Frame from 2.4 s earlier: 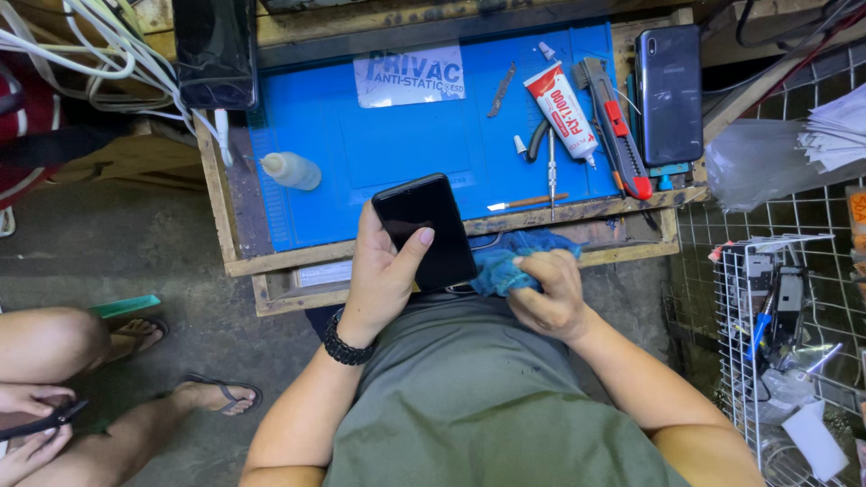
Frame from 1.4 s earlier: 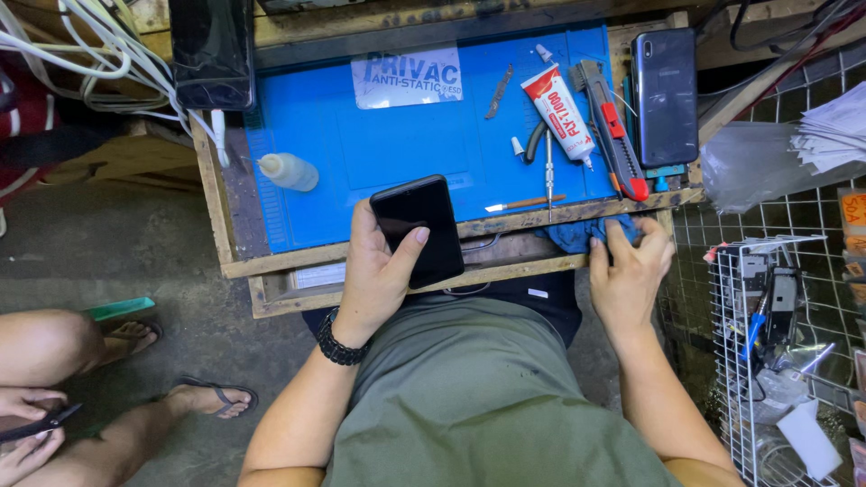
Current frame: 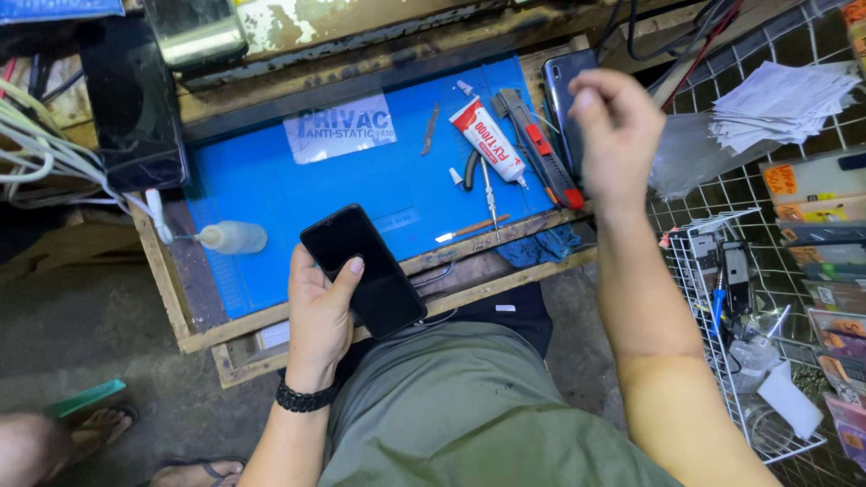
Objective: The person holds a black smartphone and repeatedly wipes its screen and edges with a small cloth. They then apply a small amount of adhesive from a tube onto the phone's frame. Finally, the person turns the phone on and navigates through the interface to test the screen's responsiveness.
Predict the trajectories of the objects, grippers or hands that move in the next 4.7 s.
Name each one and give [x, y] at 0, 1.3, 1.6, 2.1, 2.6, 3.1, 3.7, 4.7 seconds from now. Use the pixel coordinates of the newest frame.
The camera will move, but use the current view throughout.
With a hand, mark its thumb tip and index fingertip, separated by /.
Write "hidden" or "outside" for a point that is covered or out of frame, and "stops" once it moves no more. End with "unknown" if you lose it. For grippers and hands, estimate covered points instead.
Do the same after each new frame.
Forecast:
black smartphone: [363, 271] [364, 275] [365, 276] [362, 280] [367, 282] [371, 285] [371, 285] [382, 337]
left hand: [360, 261]/[338, 227] [360, 265]/[337, 227] [361, 266]/[338, 226] [359, 260]/[338, 225] [370, 266]/[353, 227] [375, 270]/[356, 229] [373, 271]/[355, 232] [363, 307]/[394, 263]

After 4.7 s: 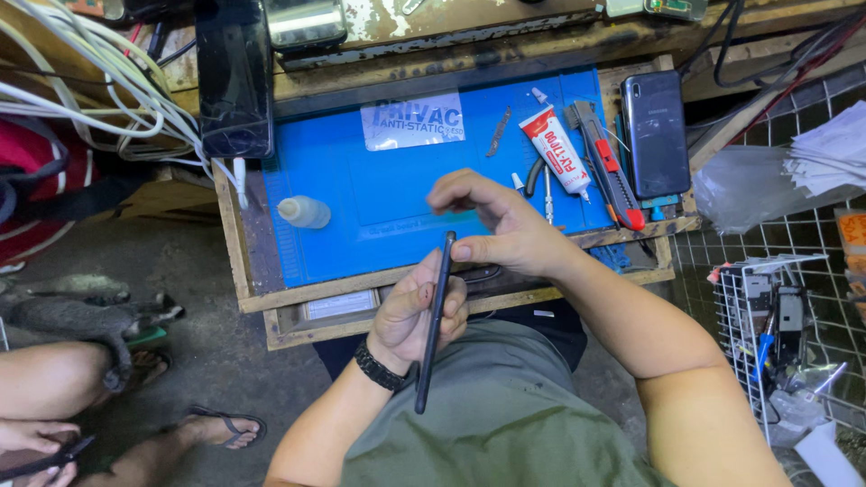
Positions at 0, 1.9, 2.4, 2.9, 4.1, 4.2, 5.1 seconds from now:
black smartphone: [434, 322] [417, 226] [418, 228] [415, 223] [431, 228] [432, 228] [441, 251]
left hand: [422, 290]/[455, 253] [420, 250]/[389, 214] [420, 251]/[392, 216] [414, 244]/[390, 208] [428, 248]/[404, 214] [428, 248]/[404, 214] [426, 256]/[434, 223]

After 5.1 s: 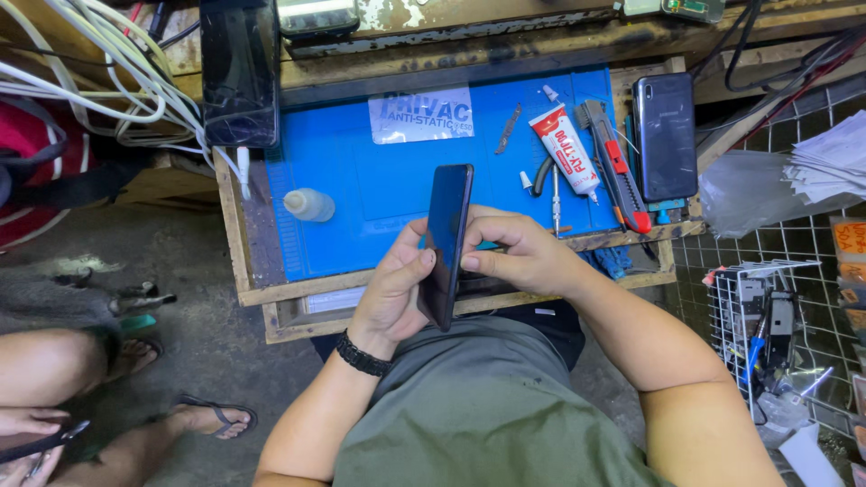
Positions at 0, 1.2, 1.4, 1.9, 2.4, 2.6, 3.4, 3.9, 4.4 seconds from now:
black smartphone: [445, 246] [406, 211] [402, 209] [411, 207] [405, 207] [407, 201] [417, 207] [416, 206] [409, 209]
left hand: [430, 251]/[438, 218] [409, 237]/[380, 204] [408, 234]/[375, 204] [414, 233]/[383, 203] [409, 229]/[379, 197] [409, 222]/[380, 190] [417, 226]/[390, 194] [417, 227]/[390, 193] [408, 227]/[384, 195]
right hand: [465, 266]/[469, 265] [568, 55]/[568, 59] unknown

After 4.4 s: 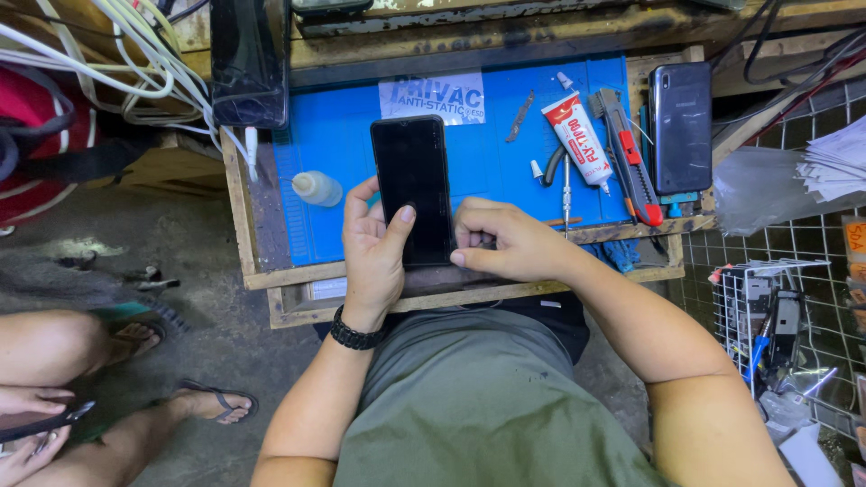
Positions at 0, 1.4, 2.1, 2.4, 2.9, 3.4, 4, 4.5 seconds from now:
black smartphone: [413, 191] [409, 184] [406, 186] [408, 188] [412, 196] [461, 289] [471, 281] [461, 244]
left hand: [412, 209]/[388, 176] [413, 206]/[384, 173] [410, 211]/[381, 177] [413, 211]/[384, 179] [425, 232]/[390, 197] [380, 306]/[446, 282] [465, 291]/[476, 257] [460, 259]/[463, 221]
right hand: [456, 261]/[471, 251] [460, 244]/[462, 242] [462, 256]/[454, 242] [457, 242]/[455, 245] [481, 238]/[469, 230] [519, 251]/[505, 252] [539, 152]/[523, 149] [595, 22]/[603, 24]

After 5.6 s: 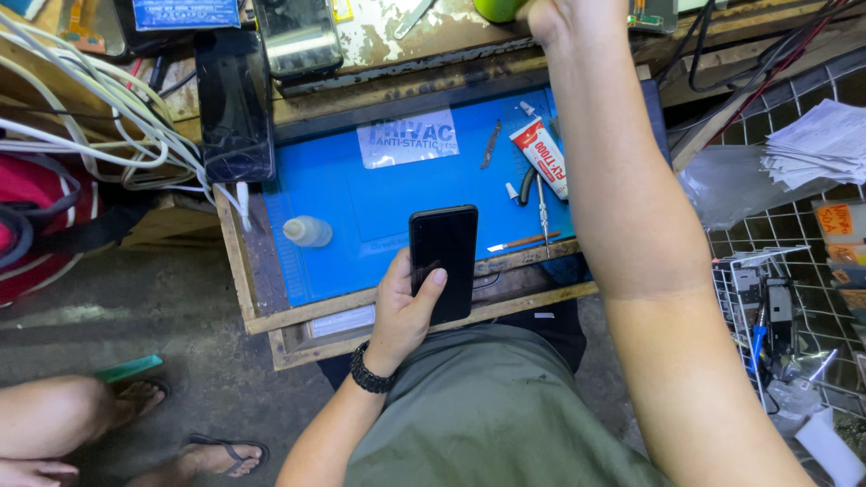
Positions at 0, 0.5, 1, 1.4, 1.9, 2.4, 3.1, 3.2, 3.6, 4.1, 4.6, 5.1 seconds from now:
black smartphone: [442, 265] [440, 266] [437, 262] [440, 263] [443, 262] [445, 262] [441, 264] [443, 271] [444, 288] [442, 290] stops
left hand: [442, 273]/[440, 242] [440, 271]/[438, 240] [436, 262]/[436, 234] [438, 262]/[439, 235] [441, 263]/[443, 240] [443, 265]/[443, 240] [438, 265]/[432, 235] [436, 266]/[433, 232] [427, 279]/[445, 232] [426, 276]/[447, 238] [430, 278]/[477, 255] [429, 278]/[460, 260]

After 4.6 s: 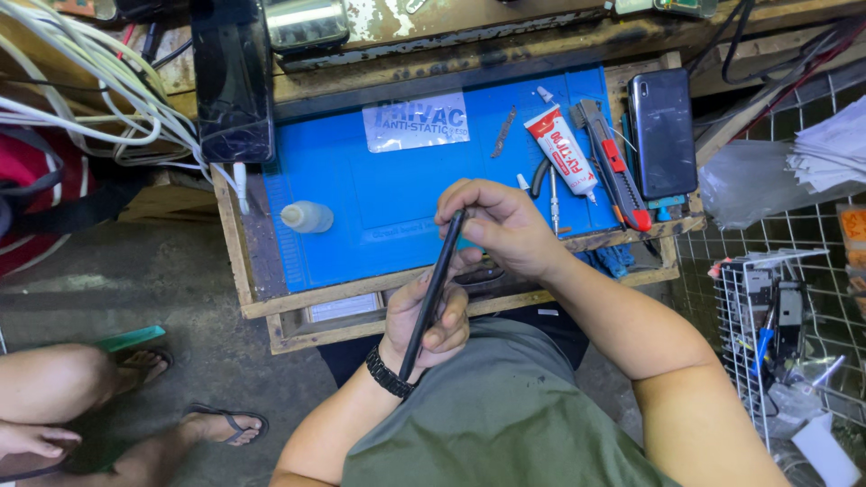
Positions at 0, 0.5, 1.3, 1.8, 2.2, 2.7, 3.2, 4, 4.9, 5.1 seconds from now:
black smartphone: [433, 294] [433, 295] [435, 257] [406, 236] [412, 241] [414, 239] [410, 239] [416, 240] [411, 237] [409, 241]
left hand: [427, 275]/[476, 254] [426, 276]/[458, 258] [427, 262]/[409, 226] [407, 251]/[378, 228] [412, 256]/[385, 231] [413, 247]/[387, 222] [405, 246]/[384, 220] [412, 247]/[389, 220] [406, 245]/[382, 219] [400, 244]/[380, 209]
right hand: [466, 227]/[450, 216] [462, 254]/[446, 224] [532, 114]/[519, 99] unknown

